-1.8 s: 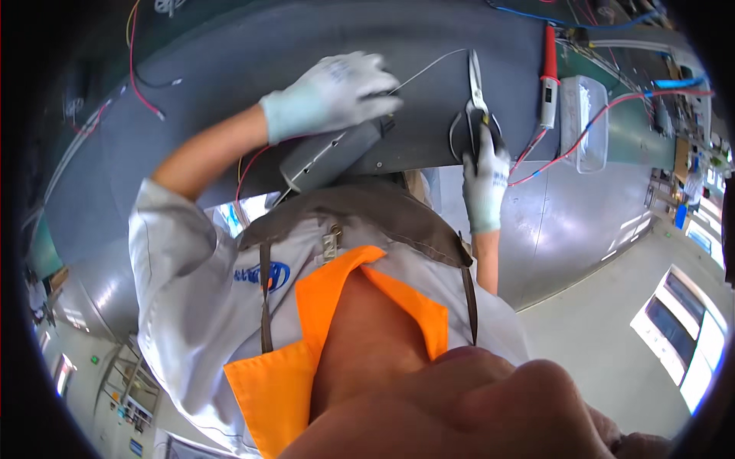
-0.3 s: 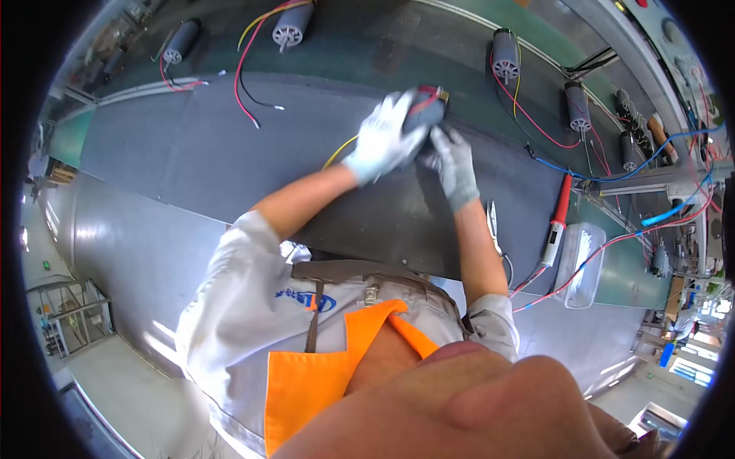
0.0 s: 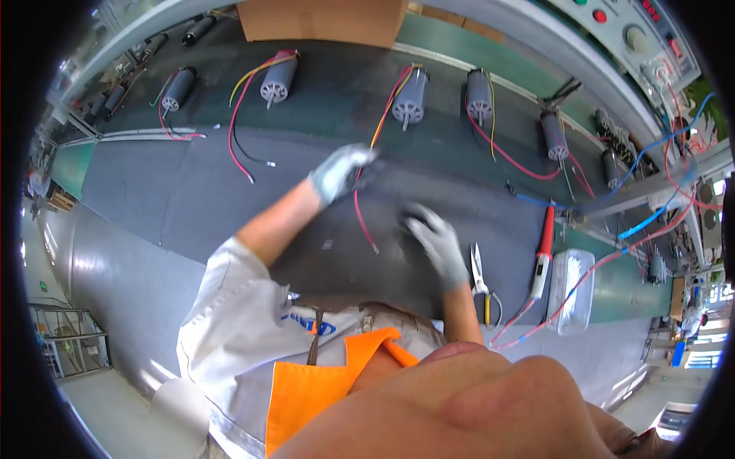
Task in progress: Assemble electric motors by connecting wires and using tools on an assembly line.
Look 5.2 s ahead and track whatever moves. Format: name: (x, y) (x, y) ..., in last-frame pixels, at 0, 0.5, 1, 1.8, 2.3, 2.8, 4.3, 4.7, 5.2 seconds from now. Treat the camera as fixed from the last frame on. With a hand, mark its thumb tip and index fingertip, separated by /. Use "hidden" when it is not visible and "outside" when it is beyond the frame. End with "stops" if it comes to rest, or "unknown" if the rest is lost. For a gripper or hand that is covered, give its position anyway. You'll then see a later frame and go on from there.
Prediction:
red and white test probe: (544, 252) (544, 252) (544, 252) (544, 252) (544, 252) (544, 252) (423, 155) (442, 166) (552, 235)
blue test lead with black clip: (511, 189) (515, 191) (443, 245) (451, 234) (455, 232) (451, 236) (418, 232) (413, 230) (416, 224)
left hand: (371, 155)/(379, 153) (382, 253)/(394, 260) (389, 215)/(403, 217) (436, 210)/(444, 212) (438, 207)/(448, 210) (443, 216)/(452, 223) (396, 207)/(413, 206) (395, 209)/(413, 208) (396, 199)/(412, 203)
right hand: (417, 222)/(419, 205) (526, 192)/(523, 188) (430, 253)/(428, 233) (463, 244)/(459, 211) (466, 246)/(460, 211) (460, 244)/(460, 208) (447, 173)/(448, 160) (464, 185)/(470, 172) (528, 265)/(550, 243)

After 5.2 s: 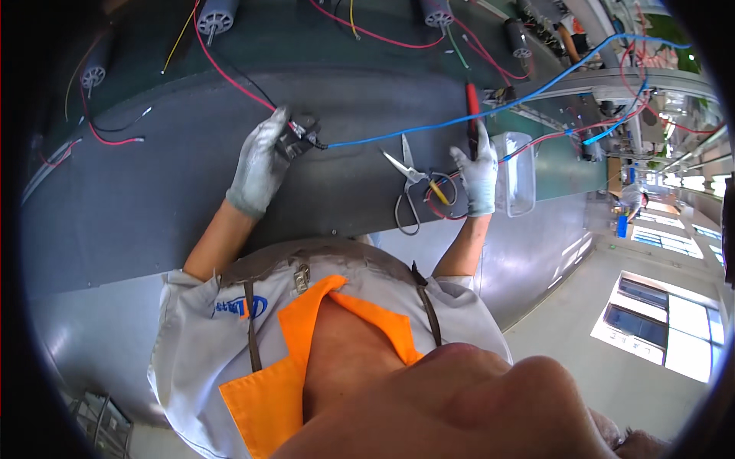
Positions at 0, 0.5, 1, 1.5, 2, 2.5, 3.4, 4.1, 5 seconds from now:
gray cylindrical motor with wires: outside outside outside outside (297, 115) (276, 180) (260, 184) (273, 203) (275, 202)
blue test lead with black clip: (308, 137) (464, 86) stops
left hand: (274, 117)/(294, 116) (120, 153)/(97, 159) (271, 84)/(266, 54) (261, 78)/(259, 55) (262, 123)/(264, 108) (228, 185)/(240, 181) (251, 137)/(242, 143) (267, 155)/(261, 151) (266, 155)/(244, 181)
right hand: (450, 152)/(472, 125) (385, 160)/(412, 129) (420, 106)/(428, 85) outside (317, 167)/(332, 114) (311, 165)/(295, 120) (359, 178)/(339, 156) (509, 148)/(510, 151) (459, 161)/(455, 142)

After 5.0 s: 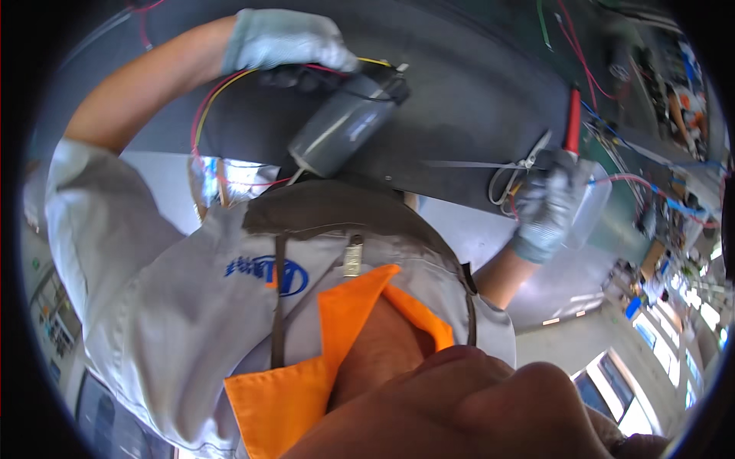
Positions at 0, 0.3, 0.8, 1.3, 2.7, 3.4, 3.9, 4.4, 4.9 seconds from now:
gray cylindrical motor with wires: (348, 120) (336, 126) (342, 131) (349, 138) (350, 152) (344, 147) (351, 144) stops
scissors with yellow-wrapped handle: (525, 165) (525, 165) (525, 165) (525, 165) (525, 165) (525, 165) (503, 128) (477, 169) (446, 155)
white cable tie: (477, 164) (346, 92) (385, 55) (409, 79) (421, 107) (454, 148) (452, 67) (434, 73) (419, 69)
left hand: (360, 66)/(323, 84) (342, 61)/(314, 88) (367, 65)/(368, 70) (395, 84)/(399, 82) (379, 136)/(390, 121) (424, 122)/(427, 111) (438, 94)/(430, 96) (439, 59)/(444, 68) (404, 39)/(423, 39)
right hand: (560, 169)/(562, 148) (375, 124)/(374, 102) (406, 70)/(401, 57) (421, 82)/(416, 59) (443, 58)/(433, 63) (538, 184)/(548, 171) (481, 152)/(500, 138) (460, 196)/(481, 167) (433, 180)/(456, 141)

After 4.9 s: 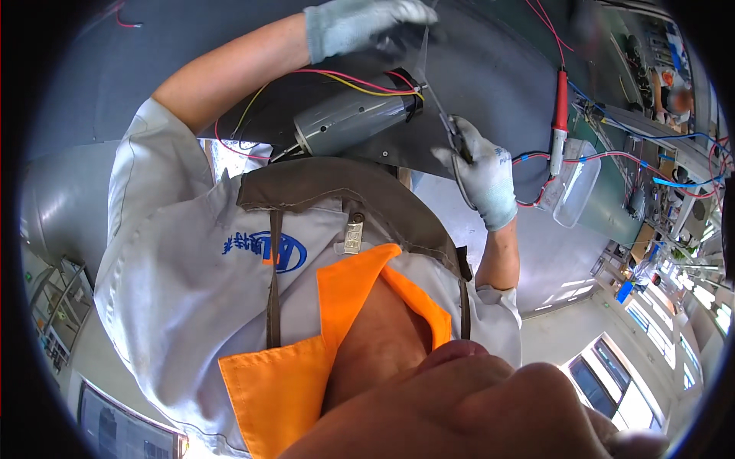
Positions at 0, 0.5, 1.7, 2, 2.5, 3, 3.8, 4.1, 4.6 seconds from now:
gray cylindrical motor with wires: (356, 115) (365, 115) outside stops
scissors with yellow-wrapped handle: (450, 129) (485, 125) stops
red and white test probe: (560, 124) (560, 124) (560, 124) (560, 124) (560, 124) (560, 124) (566, 125) (525, 88) outside
blue test lead with black clip: hidden hidden (478, 58) (428, 78) (430, 68) (431, 69) (395, 50) (390, 61) (396, 69)
left hand: (413, 17)/(429, 19) (316, 115)/(325, 53) (381, 68)/(388, 79) (409, 19)/(423, 27) (419, 22)/(433, 30) (421, 23)/(439, 27) (381, 15)/(402, 23) (373, 28)/(402, 34) (353, 32)/(387, 35)
right hand: (434, 155)/(455, 119) (410, 120)/(395, 133) (489, 73)/(482, 71) (442, 98)/(438, 57) (449, 78)/(445, 34) (454, 81)/(449, 39) (559, 144)/(567, 147) (522, 110)/(539, 102) (467, 5)/outside

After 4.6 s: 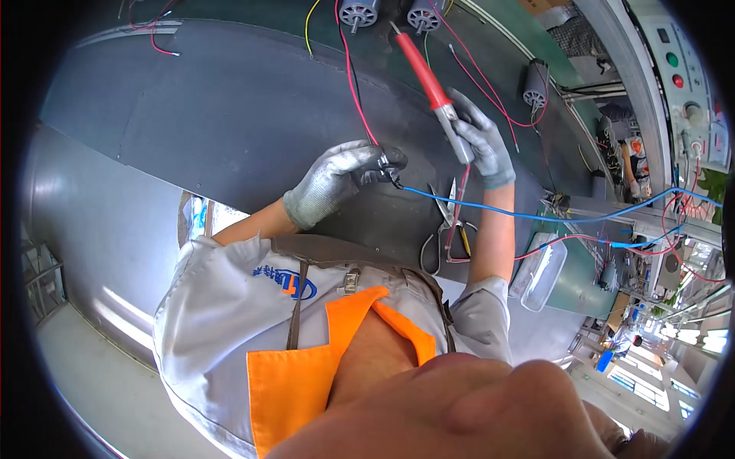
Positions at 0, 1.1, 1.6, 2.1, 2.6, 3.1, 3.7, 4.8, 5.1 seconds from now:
gray cylindrical motor with wires: (425, 14) (425, 14) (425, 14) (413, 6) (351, 177) (349, 179) (341, 174) (347, 193) (354, 197)
red and white test probe: (435, 96) (530, 217) stops
blue test lead with black clip: (392, 176) (382, 160) (514, 178) stops
left hand: (367, 147)/(391, 152) (378, 128)/(388, 140) (254, 73)/(237, 50) (359, 92)/(363, 68) (351, 140)/(366, 114) (330, 149)/(320, 128) (346, 128)/(317, 147) (364, 150)/(352, 147) (377, 156)/(347, 159)
right hand: (456, 125)/(454, 94) (445, 219)/(448, 187) (425, 95)/(441, 71) (407, 26)/(431, 9) (379, 227)/(373, 201) (376, 214)/(385, 178) (340, 235)/(346, 194) (542, 236)/(543, 233) (553, 249)/(558, 249)

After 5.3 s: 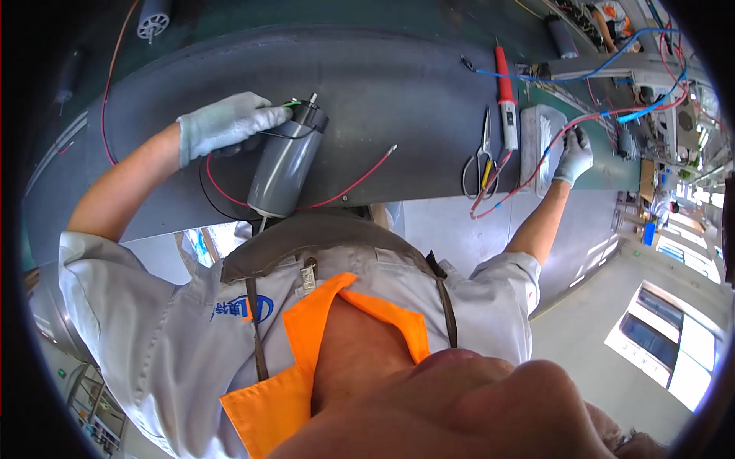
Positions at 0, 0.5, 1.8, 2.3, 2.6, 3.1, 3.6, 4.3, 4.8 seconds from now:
gray cylindrical motor with wires: (287, 161) (282, 165) (291, 172) (299, 183) (308, 172) (309, 177) (298, 196) (303, 181) (304, 175)
scissors with yellow-wrapped handle: (483, 153) (483, 153) (483, 153) (483, 153) (483, 153) (483, 153) (483, 153) (398, 116) (411, 155)
white cable tie: hidden (512, 151) (314, 102) (331, 113) (339, 113) (352, 93) (338, 128) (387, 91) (336, 82)
left hand: (293, 112)/(266, 136) (273, 115)/(251, 144) (300, 117)/(302, 113) (322, 119)/(327, 107) (312, 126)/(310, 103) (331, 129)/(323, 125) (316, 160)/(328, 143) (351, 123)/(352, 117) (322, 74)/(344, 76)
right hand: (570, 131)/(574, 126) (556, 122)/(556, 110) (324, 102)/(323, 74) (335, 112)/(331, 95) (360, 102)/(360, 99) (374, 71)/(363, 72) (333, 71)/(327, 82) (412, 147)/(418, 117) (416, 189)/(424, 158)

